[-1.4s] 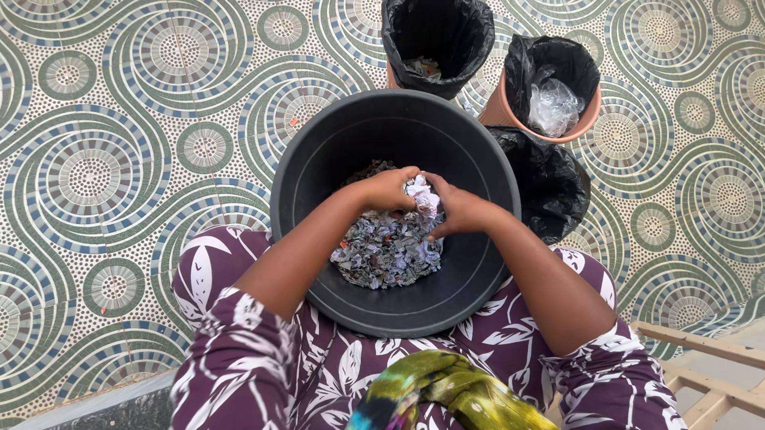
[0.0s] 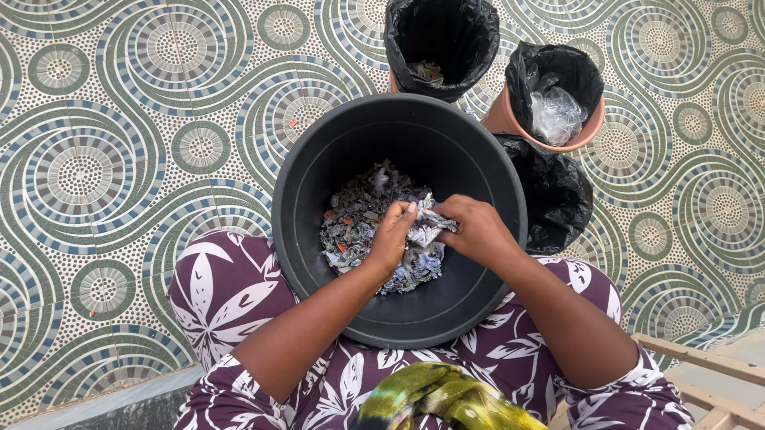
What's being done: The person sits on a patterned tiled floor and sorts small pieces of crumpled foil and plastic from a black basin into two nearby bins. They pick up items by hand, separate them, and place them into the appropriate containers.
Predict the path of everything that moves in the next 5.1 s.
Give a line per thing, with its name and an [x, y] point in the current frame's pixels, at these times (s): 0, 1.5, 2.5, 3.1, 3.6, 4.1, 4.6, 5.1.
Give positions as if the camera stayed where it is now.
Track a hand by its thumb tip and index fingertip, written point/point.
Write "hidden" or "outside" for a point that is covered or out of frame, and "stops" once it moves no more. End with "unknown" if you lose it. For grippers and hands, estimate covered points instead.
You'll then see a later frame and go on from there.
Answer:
crumpled silver-grey scrap: [439, 220] [437, 209] [501, 163] hidden hidden hidden hidden hidden
orange and white scrap: hidden [420, 219] [418, 215] [418, 215] [417, 216] [422, 219] [510, 173] hidden
left hand: [414, 207]/[419, 214] [432, 229]/[428, 220] [428, 227]/[429, 221] [429, 228]/[430, 221] [426, 230]/[429, 222] [429, 236]/[429, 224] [432, 233]/[431, 227] [432, 228]/[432, 225]
right hand: [436, 237]/[430, 210] [452, 205]/[451, 197] [512, 167]/[507, 160] [472, 211]/[474, 201] [479, 195]/[481, 189] [439, 223]/[436, 205] [513, 175]/[523, 172] [454, 222]/[455, 214]

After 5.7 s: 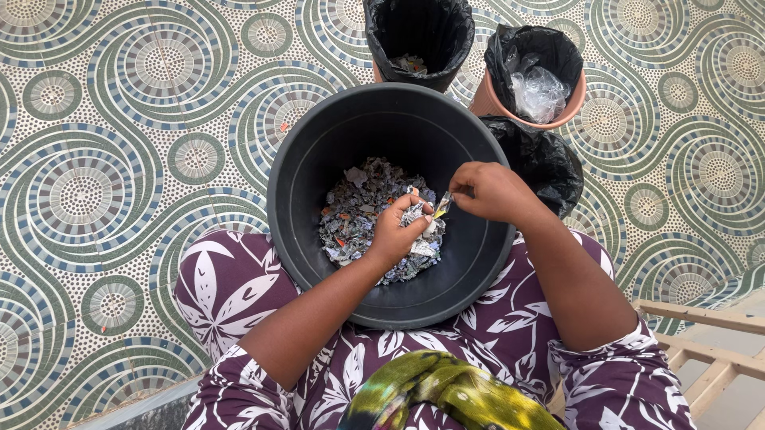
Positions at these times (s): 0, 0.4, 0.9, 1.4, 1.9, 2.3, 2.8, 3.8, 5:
handful of shredded paper and foil scraps: [415, 214] [416, 215] [421, 224] [419, 217] [417, 216] [415, 213] [411, 210] [397, 203] [400, 203]
yellow and silver foil scrap: [442, 207] [521, 149] hidden hidden hidden hidden hidden hidden hidden
small dark foil scrap: hidden hidden [425, 197] [520, 156] hidden hidden hidden hidden hidden
thin orange strip: hidden hidden hidden hidden [428, 209] [429, 199] [526, 166] hidden hidden
left hand: [428, 218]/[428, 214] [429, 219]/[428, 216] [431, 229]/[436, 227] [425, 226]/[429, 222] [426, 223]/[423, 213] [424, 221]/[421, 209] [420, 215]/[416, 204] [403, 203]/[398, 193] [409, 205]/[405, 194]
right hand: [458, 197]/[456, 190] [533, 164]/[536, 159] [434, 202]/[430, 193] [519, 159]/[528, 152] [433, 204]/[433, 197] [440, 200]/[442, 192] [535, 163]/[527, 159] [500, 139]/[508, 134] [440, 195]/[440, 184]

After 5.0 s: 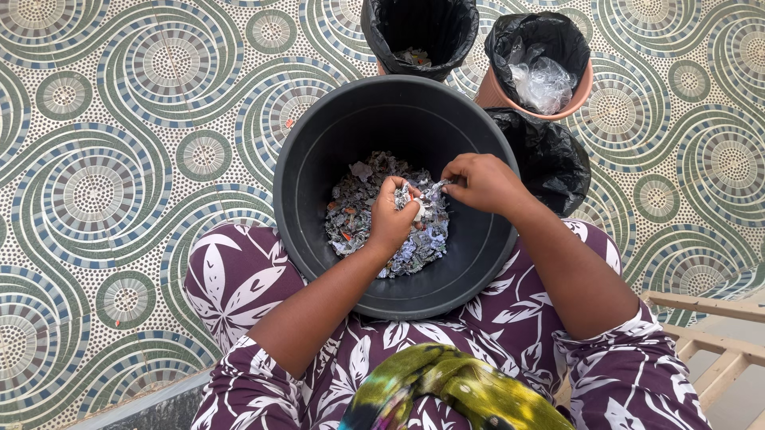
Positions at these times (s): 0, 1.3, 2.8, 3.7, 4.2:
right hand: [446, 191]/[446, 180] [458, 190]/[457, 186] [558, 152]/[574, 139] [437, 194]/[431, 189] [433, 210]/[432, 207]

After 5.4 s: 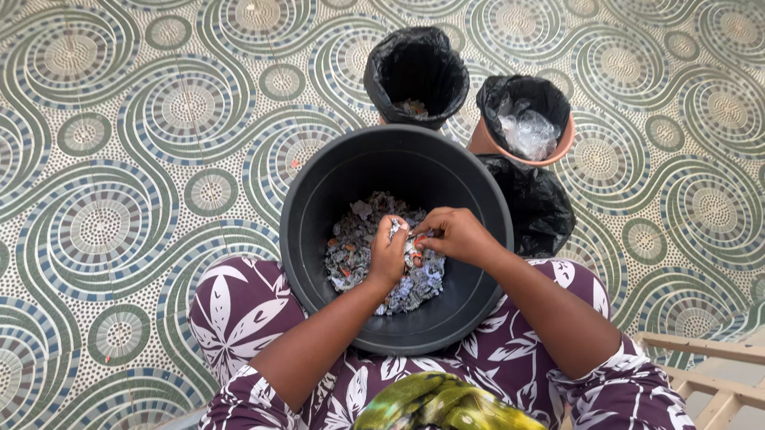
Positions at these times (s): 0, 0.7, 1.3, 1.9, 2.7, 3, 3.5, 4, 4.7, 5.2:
crumpled white scrap: hidden hidden hidden hidden hidden hidden hidden hidden [418, 230] [424, 215]
right hand: [420, 247]/[416, 234] [537, 183]/[542, 176] [419, 257]/[416, 241] [409, 246]/[411, 237] [514, 194]/[527, 175] [418, 241]/[416, 233] [466, 193]/[466, 185] [422, 233]/[423, 223] [422, 239]/[408, 234] [427, 218]/[422, 216]

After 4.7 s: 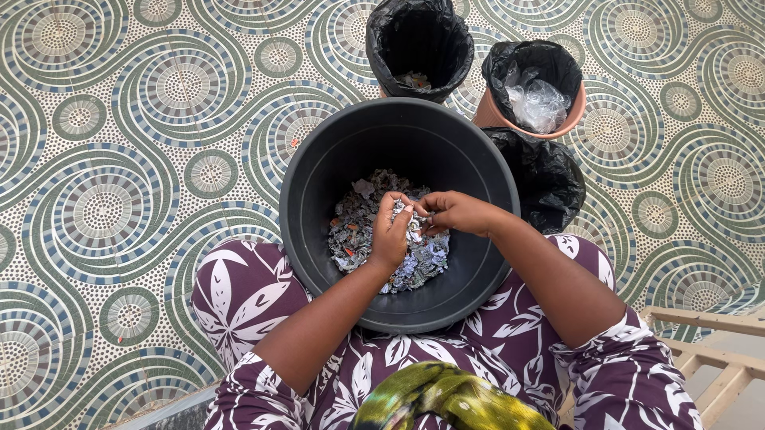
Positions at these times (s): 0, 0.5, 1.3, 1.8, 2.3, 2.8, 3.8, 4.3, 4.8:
handful of shredded paper and foil scraps: [404, 215] [406, 216] [414, 217] [415, 215] [415, 220] [412, 222] [420, 221] [420, 216] [409, 220]
crumpled white scrap: [423, 213] [430, 197] hidden hidden hidden hidden hidden hidden hidden
pale lilac paper scraps: hidden hidden hidden [443, 183] [437, 191] [435, 198] [433, 210] [438, 194] [531, 172]
left hand: [409, 206]/[411, 205] [412, 209]/[413, 206] [407, 199]/[420, 207] [404, 199]/[420, 208] [404, 201]/[423, 212] [396, 198]/[420, 211] [412, 203]/[423, 209] [421, 205]/[422, 219] [417, 204]/[419, 216]
right hand: [427, 221]/[414, 216] [433, 200]/[427, 197] [433, 200]/[432, 190] [447, 193]/[435, 179] [426, 202]/[426, 194] [418, 222]/[414, 209] [422, 224]/[413, 201] [437, 195]/[433, 187] [529, 160]/[532, 153]

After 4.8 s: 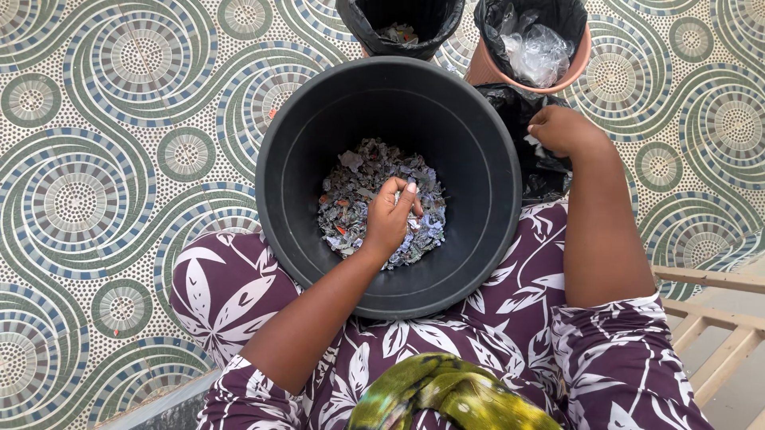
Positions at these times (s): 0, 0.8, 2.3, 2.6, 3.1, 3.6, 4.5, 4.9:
twisted pale paper strip: hidden [415, 182] [523, 124] hidden hidden hidden hidden hidden
crumpled pale grey scrap: hidden hidden hidden hidden [429, 175] [436, 175] [534, 128] hidden
left hand: [413, 185]/[415, 197] [387, 177]/[413, 184] [413, 180]/[418, 202] [395, 176]/[415, 183] [420, 184]/[416, 187] [425, 187]/[419, 189] [405, 173]/[418, 187] [390, 173]/[413, 178]
right hand: [532, 129]/[535, 121] [422, 178]/[425, 171] [550, 118]/[548, 111] [435, 187]/[430, 175] [440, 179]/[430, 159] [443, 175]/[436, 162] [544, 123]/[549, 102] [413, 221]/[411, 206]

